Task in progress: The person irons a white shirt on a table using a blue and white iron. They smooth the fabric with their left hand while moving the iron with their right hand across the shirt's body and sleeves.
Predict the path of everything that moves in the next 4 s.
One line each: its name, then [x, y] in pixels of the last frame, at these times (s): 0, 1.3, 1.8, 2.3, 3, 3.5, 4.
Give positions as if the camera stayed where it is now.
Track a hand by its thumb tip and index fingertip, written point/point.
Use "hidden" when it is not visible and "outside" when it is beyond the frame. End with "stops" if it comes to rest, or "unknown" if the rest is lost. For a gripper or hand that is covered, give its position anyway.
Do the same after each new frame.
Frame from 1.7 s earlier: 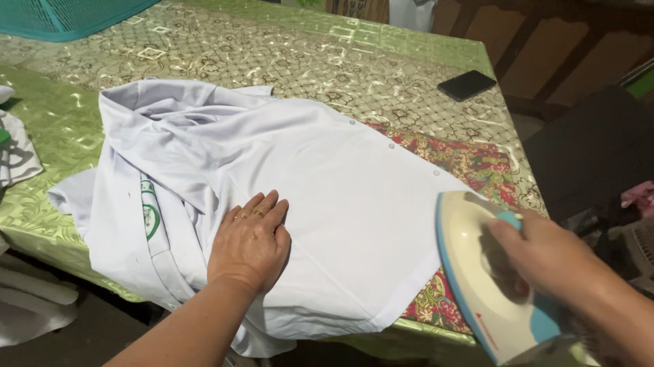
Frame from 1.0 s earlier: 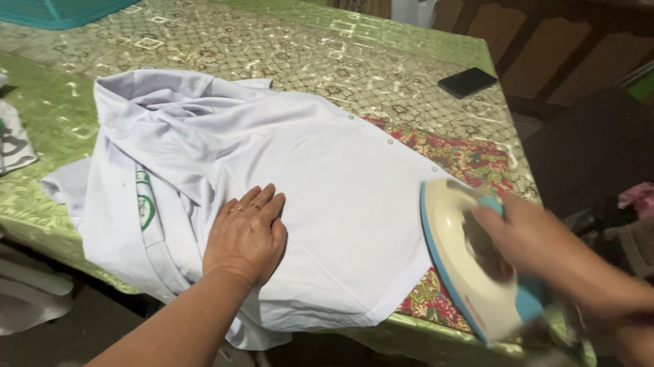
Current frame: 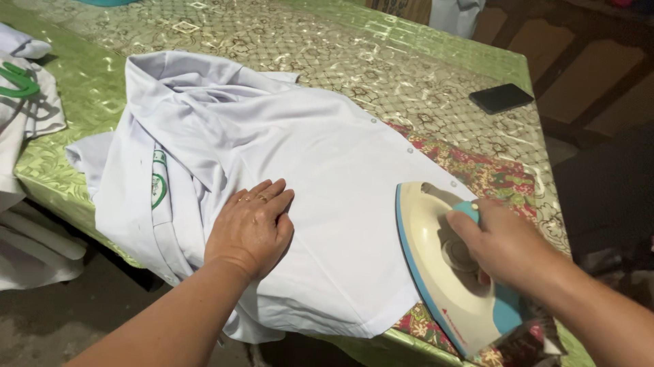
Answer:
blue and white clothes iron: [456, 267] [431, 264] [337, 204] [384, 283] [454, 209] [462, 243] [490, 299]
left hand: [283, 214]/[288, 195] [267, 209]/[274, 195] [259, 203]/[257, 159] [264, 199]/[249, 157] [368, 223]/[348, 185] [353, 230]/[341, 192] [301, 234]/[301, 197]
right hand: [449, 215]/[470, 235] [413, 238]/[431, 231] [302, 173]/[332, 155] [353, 257]/[380, 237] [432, 171]/[457, 173] [444, 203]/[468, 209] [479, 247]/[508, 260]

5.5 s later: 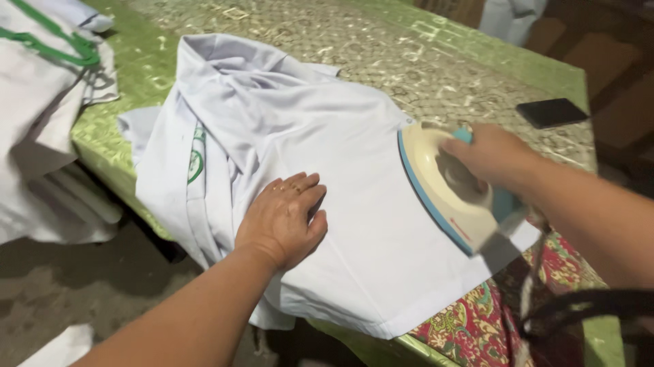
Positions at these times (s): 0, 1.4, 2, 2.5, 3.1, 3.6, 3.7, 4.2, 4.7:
blue and white clothes iron: [457, 188] [428, 205] [366, 213] [355, 194] [456, 327] [426, 195] [423, 177] [393, 210] [379, 227]
left hand: [318, 211]/[318, 190] [300, 202]/[302, 198] [278, 198]/[280, 178] [283, 172]/[264, 142] [363, 220]/[351, 181] [338, 209]/[332, 175] [330, 208]/[325, 175] [301, 211]/[305, 187] [291, 203]/[294, 196]
right hand: [444, 146]/[466, 160] [403, 172]/[420, 179] [341, 178]/[365, 170] [329, 156]/[360, 152] [450, 292]/[472, 297] [408, 155]/[434, 166] [406, 136]/[431, 151] [372, 167]/[399, 172] [357, 188]/[384, 183]

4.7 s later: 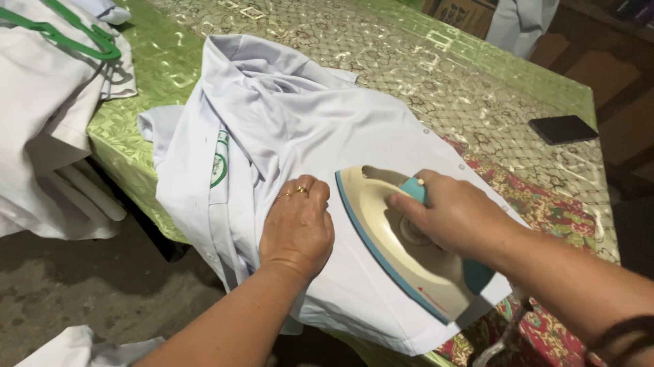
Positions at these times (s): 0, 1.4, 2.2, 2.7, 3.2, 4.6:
blue and white clothes iron: [411, 241] [458, 235] [471, 273] [471, 273] [471, 273] [426, 199]
left hand: [319, 211]/[322, 204] [335, 211]/[335, 183] [332, 217]/[329, 210] [330, 219]/[335, 209] [339, 220]/[341, 207] [342, 215]/[342, 202]
right hand: [391, 200]/[414, 195] [443, 194]/[463, 201] [319, 195]/[314, 192] [325, 201]/[315, 192] [301, 189]/[306, 188] [431, 165]/[440, 149]

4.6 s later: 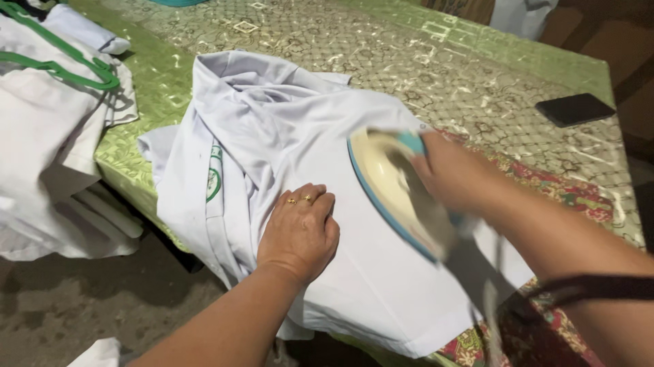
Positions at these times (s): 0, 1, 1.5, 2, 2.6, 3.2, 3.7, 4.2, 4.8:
blue and white clothes iron: [411, 194] [443, 171] [453, 174] [492, 234] [454, 282] [396, 295] [399, 308] [462, 250] [509, 285]
left hand: [327, 217]/[329, 204] [321, 213]/[317, 180] [323, 214]/[314, 186] [322, 215]/[314, 182] [321, 221]/[326, 196] [308, 222]/[311, 216] [306, 223]/[309, 226] [355, 259]/[354, 253] [446, 281]/[451, 276]
right hand: [413, 159]/[423, 142] [433, 132]/[450, 131] [445, 133]/[465, 135] [493, 192]/[512, 202] [446, 243]/[467, 249] [383, 255]/[418, 251] [393, 270]/[426, 271] [428, 200]/[433, 165] [422, 239]/[404, 232]

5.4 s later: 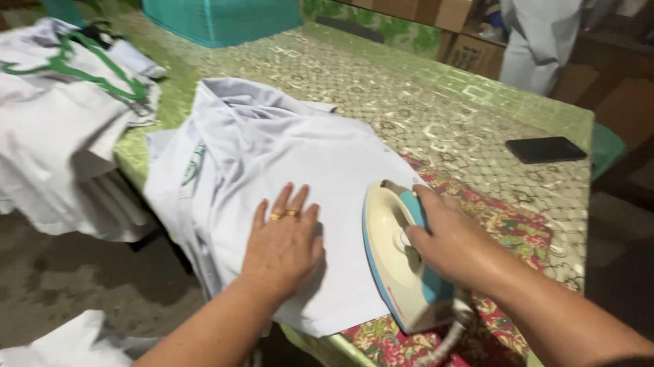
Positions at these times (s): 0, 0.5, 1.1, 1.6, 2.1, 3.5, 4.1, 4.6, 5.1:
blue and white clothes iron: [407, 258] [400, 178] [475, 279] [427, 253] [383, 216] [352, 273] [379, 261] [423, 237] [469, 259]
left hand: [317, 240]/[314, 207] [323, 229]/[312, 197] [323, 229]/[315, 202] [319, 226]/[314, 204] [288, 186]/[290, 172] [313, 193]/[311, 164] [318, 211]/[313, 179] [317, 208]/[318, 174] [343, 243]/[367, 216]
right hand: [412, 228]/[420, 185] [402, 149]/[408, 127] [480, 244]/[493, 215] [419, 221]/[430, 204] [371, 183]/[389, 177] [341, 238]/[360, 213] [376, 226]/[399, 216] [419, 199]/[443, 202] [468, 221]/[483, 219]

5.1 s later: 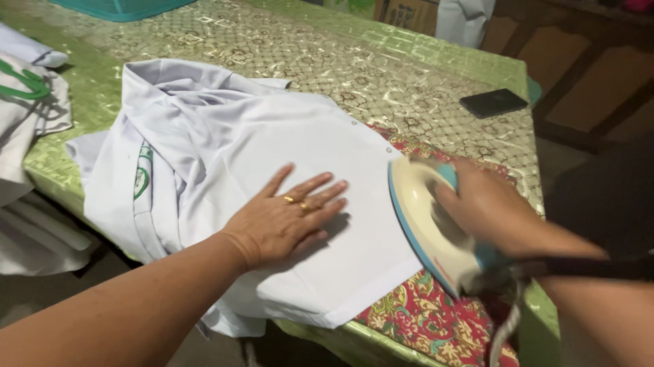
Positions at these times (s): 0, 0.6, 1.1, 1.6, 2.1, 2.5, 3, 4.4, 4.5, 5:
blue and white clothes iron: [441, 224] [456, 231] [423, 258] [388, 243] [331, 200] [286, 173] [379, 286] [402, 198] [421, 228] [426, 227]
left hand: [324, 236]/[342, 203] [413, 269]/[416, 252] [272, 219]/[241, 192] [264, 219]/[249, 200] [259, 218]/[247, 199] [255, 212]/[238, 188] [293, 193]/[276, 170] [321, 208]/[310, 186] [321, 209]/[310, 185] [303, 224]/[295, 193]
right hand: [439, 190]/[449, 184] [450, 197]/[461, 185] [412, 227]/[418, 209] [375, 213]/[385, 189] [311, 171]/[326, 155] [261, 143]/[278, 128] [371, 259]/[372, 230] [396, 161]/[415, 150] [423, 200]/[437, 195] [423, 189]/[443, 185]

